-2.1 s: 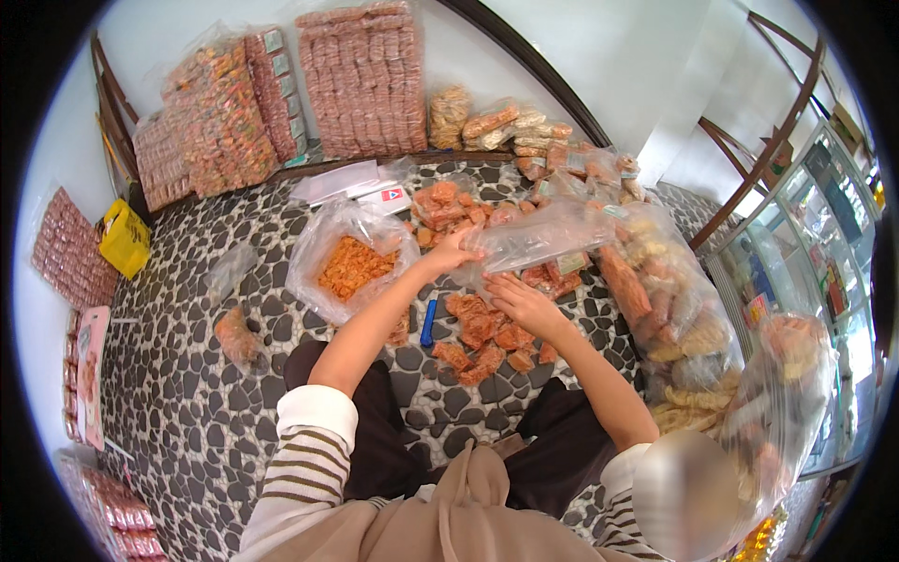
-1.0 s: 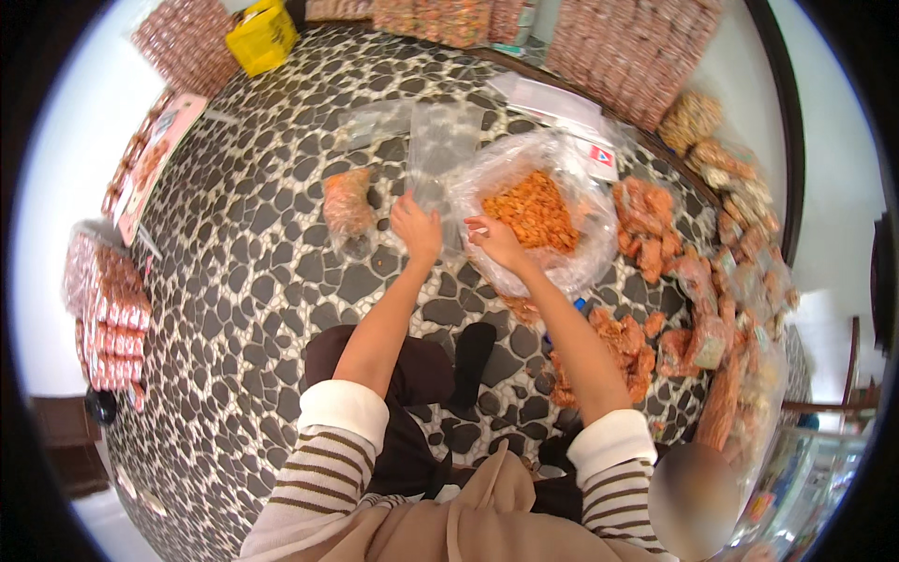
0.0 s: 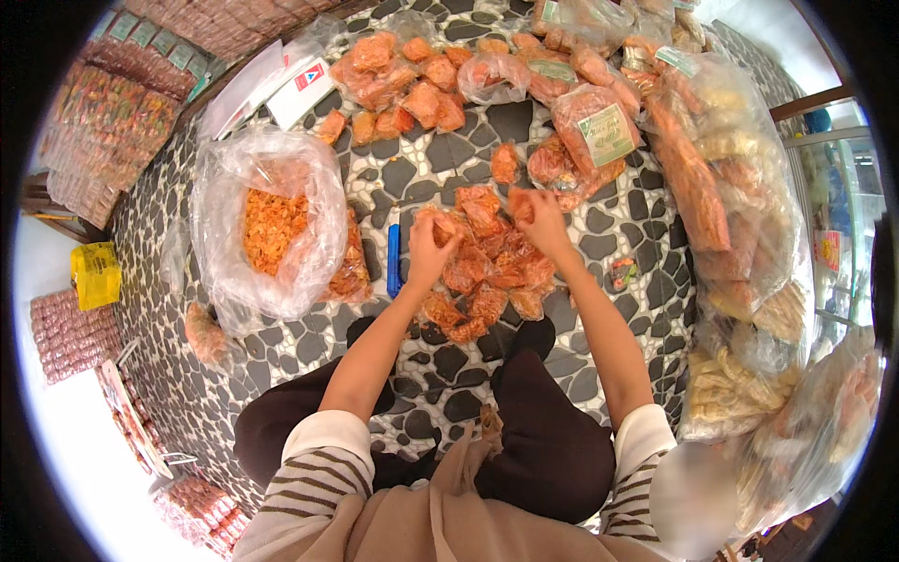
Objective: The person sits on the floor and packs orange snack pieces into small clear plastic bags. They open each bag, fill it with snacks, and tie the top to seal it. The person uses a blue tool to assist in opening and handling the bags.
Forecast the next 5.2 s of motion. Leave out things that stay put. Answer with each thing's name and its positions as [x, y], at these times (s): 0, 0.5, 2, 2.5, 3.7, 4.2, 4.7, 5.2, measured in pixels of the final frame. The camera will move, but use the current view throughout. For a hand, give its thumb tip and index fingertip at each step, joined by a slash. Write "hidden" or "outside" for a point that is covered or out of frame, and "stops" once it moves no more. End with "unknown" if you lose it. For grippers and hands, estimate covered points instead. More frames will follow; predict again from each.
left hand: [458, 238]/[443, 216] [476, 227]/[473, 197] [457, 207]/[442, 183] [455, 239]/[439, 222] [455, 241]/[449, 224] [432, 224]/[423, 204] [416, 244]/[402, 227] [442, 291]/[449, 257]
right hand: [521, 220]/[526, 193] [565, 228]/[568, 212] [529, 220]/[524, 201] [534, 220]/[543, 191] [491, 248]/[492, 229] [506, 216]/[511, 203] [431, 240]/[430, 228] [507, 283]/[497, 238]

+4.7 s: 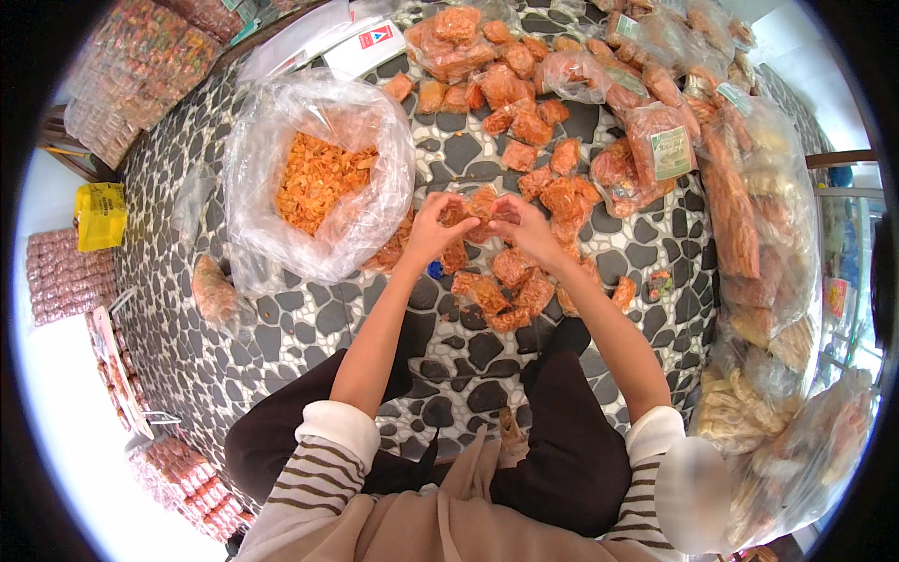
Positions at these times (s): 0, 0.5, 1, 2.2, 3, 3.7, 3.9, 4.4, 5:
small packet of orange snacks: hidden hidden hidden [585, 273] [585, 273] [585, 273] [585, 273] [572, 259] [459, 211]
small packet of orange snacks: [507, 319] [507, 319] [507, 319] [507, 319] [507, 319] [513, 239] [547, 199] [542, 216] [542, 216]
left hand: [476, 223]/[462, 203] [491, 275]/[505, 241] [504, 272]/[522, 236] [512, 235]/[503, 215] [465, 301]/[460, 277] [505, 257]/[511, 226] [541, 217]/[534, 188] [579, 266]/[577, 240] [471, 226]/[473, 216]
right hand: [491, 221]/[491, 209] [554, 277]/[554, 231] [574, 258]/[578, 224] [516, 241]/[517, 230] [503, 253]/[513, 227] [554, 255]/[562, 236] [595, 241]/[610, 221] [571, 279]/[586, 256] [562, 272]/[568, 263]

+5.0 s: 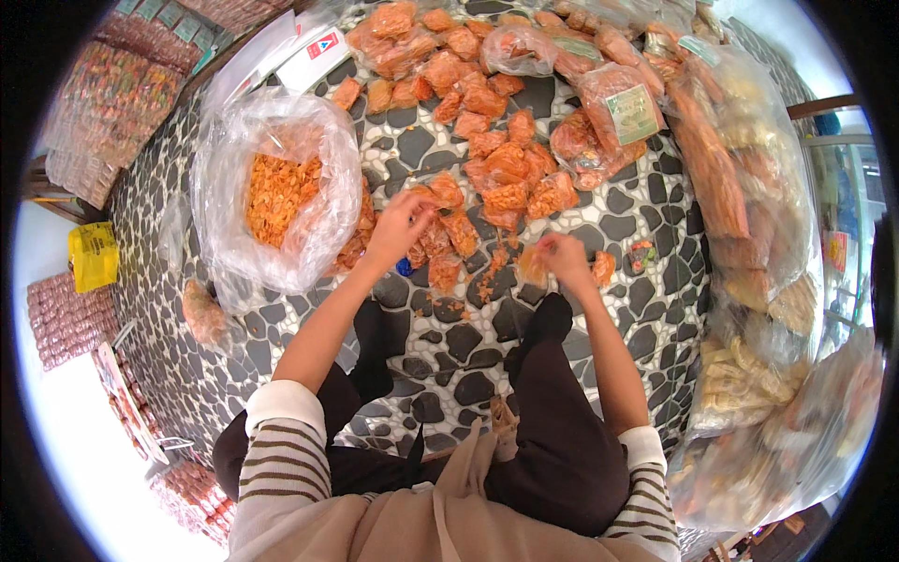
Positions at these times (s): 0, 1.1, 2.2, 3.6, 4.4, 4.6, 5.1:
small packet of orange snacks: [444, 273] [444, 273] [444, 273] [444, 273] [447, 269] [428, 263] [421, 280]
small packet of yellowish-orange snacks: [532, 266] [515, 123] [518, 136] hidden hidden hidden hidden
slim packet of orange snacks: [603, 268] [524, 106] hidden hidden hidden hidden hidden
left hand: [431, 218]/[432, 208] [497, 133]/[487, 92] [521, 206]/[513, 184] [386, 211]/[383, 192] [435, 277]/[429, 263] [435, 264]/[421, 248] [365, 267]/[361, 260]
right hand: [535, 254]/[541, 244] [513, 136]/[527, 99] [550, 219]/[563, 207] [444, 146]/[450, 123] [458, 264]/[461, 249] [444, 252]/[450, 248] [401, 243]/[401, 224]

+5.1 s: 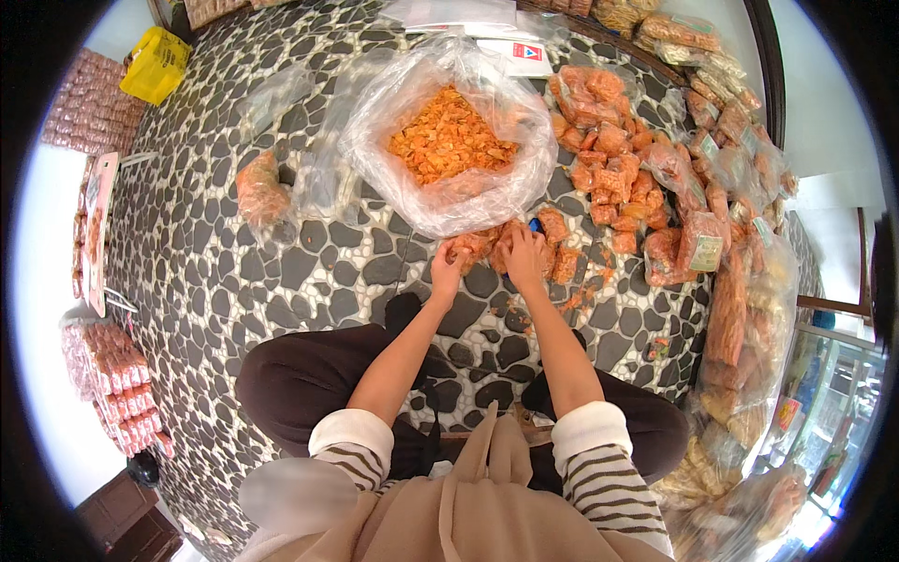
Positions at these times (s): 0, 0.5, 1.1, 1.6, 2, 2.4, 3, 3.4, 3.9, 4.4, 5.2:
blue utility knife: [534, 226] [522, 246] [517, 274] [549, 250] [556, 189] [469, 146] [495, 185] [481, 103] [496, 91] [492, 99] [500, 121]
small packet of orange snacks: [465, 249] [471, 256] [469, 215] [468, 216] [474, 212] [440, 123] [426, 100] [448, 105] [458, 111] [461, 112] [466, 130]
left hand: [467, 248]/[460, 240] [473, 251]/[468, 249] [469, 215]/[462, 204] [481, 209]/[472, 200] [478, 209]/[467, 202] [441, 119]/[438, 111] [411, 95]/[409, 91] [448, 104]/[439, 95] [462, 121]/[441, 93] [458, 131]/[463, 121] [446, 119]/[444, 124]
right hand: [504, 247]/[511, 232] [519, 246]/[537, 240] [515, 253]/[532, 248] [541, 241]/[548, 253] [546, 190]/[558, 187] [470, 156]/[484, 133] [487, 179]/[498, 181] [462, 124]/[482, 110] [488, 106]/[497, 107] [491, 111]/[493, 98] [485, 118]/[487, 129]

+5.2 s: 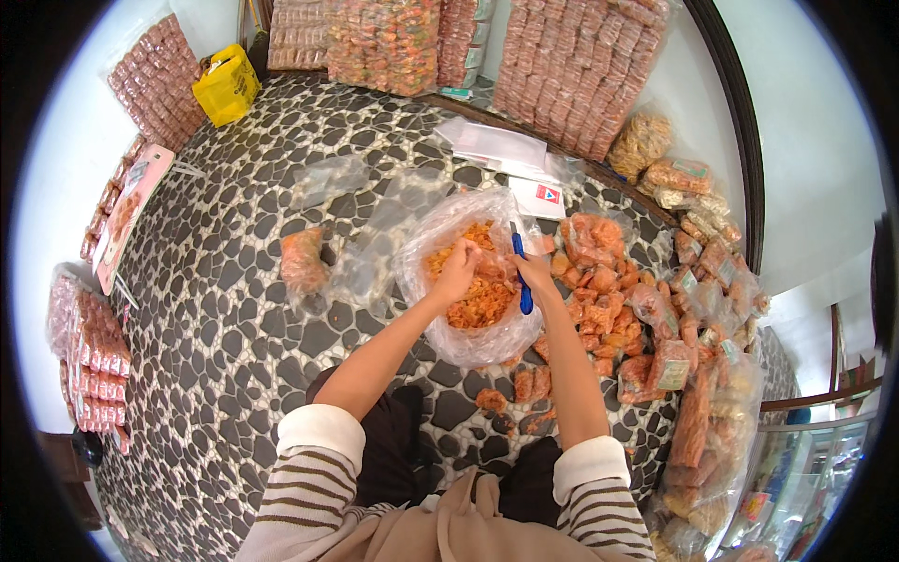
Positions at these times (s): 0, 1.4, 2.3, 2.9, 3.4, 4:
blue utility knife: [521, 261] [524, 287] [544, 389] [527, 290] [510, 321] [517, 248]
small packet of orange snacks: [490, 260] [441, 259] [340, 355] hidden hidden hidden
small packet of orange snacks: [490, 402] [490, 402] [496, 396] [509, 282] [481, 254] [486, 246]
left hand: [481, 253]/[478, 255] [432, 259]/[428, 248] [491, 401]/[498, 385] [510, 264]/[503, 254] [479, 236]/[473, 228] [496, 255]/[489, 236]
right hand: [508, 255]/[508, 263] [510, 280]/[511, 277] [541, 379]/[536, 381] [526, 300]/[537, 298] [509, 323]/[521, 322] [505, 254]/[508, 255]

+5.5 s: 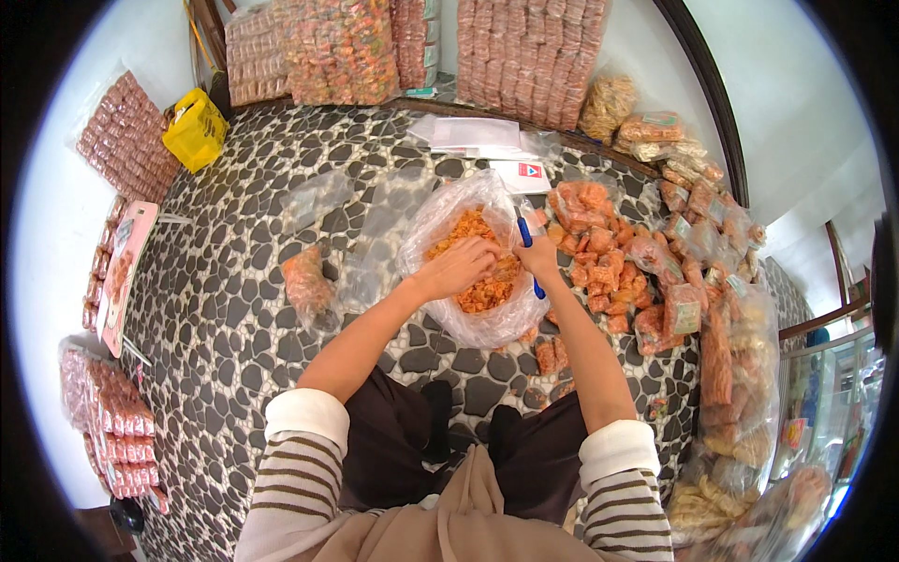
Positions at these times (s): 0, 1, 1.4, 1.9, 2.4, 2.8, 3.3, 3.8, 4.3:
blue utility knife: [530, 246] [515, 245] [515, 247] [547, 269] [555, 264] [525, 288] [568, 326] [572, 364] [583, 305]
small packet of orange snacks: [501, 257] [480, 247] [479, 242] [505, 242] [489, 239] [483, 261] [428, 350] [428, 350] hidden
small packet of orange snacks: [545, 358] [545, 358] [545, 358] [545, 358] [545, 358] [545, 358] [545, 358] [544, 357] [561, 288]
left hand: [488, 272]/[487, 263] [473, 230]/[463, 236] [477, 246]/[466, 236] [498, 263]/[499, 250] [471, 244]/[466, 240] [463, 262]/[457, 262] [449, 292]/[455, 304] [540, 366]/[537, 340] [562, 299]/[556, 284]
right hand: [516, 247]/[522, 252] [493, 242]/[496, 237] [499, 246]/[499, 242] [535, 266]/[534, 266] [543, 260]/[542, 259] [515, 287]/[514, 286] [564, 319]/[561, 319] [566, 365]/[566, 366] [571, 305]/[574, 304]

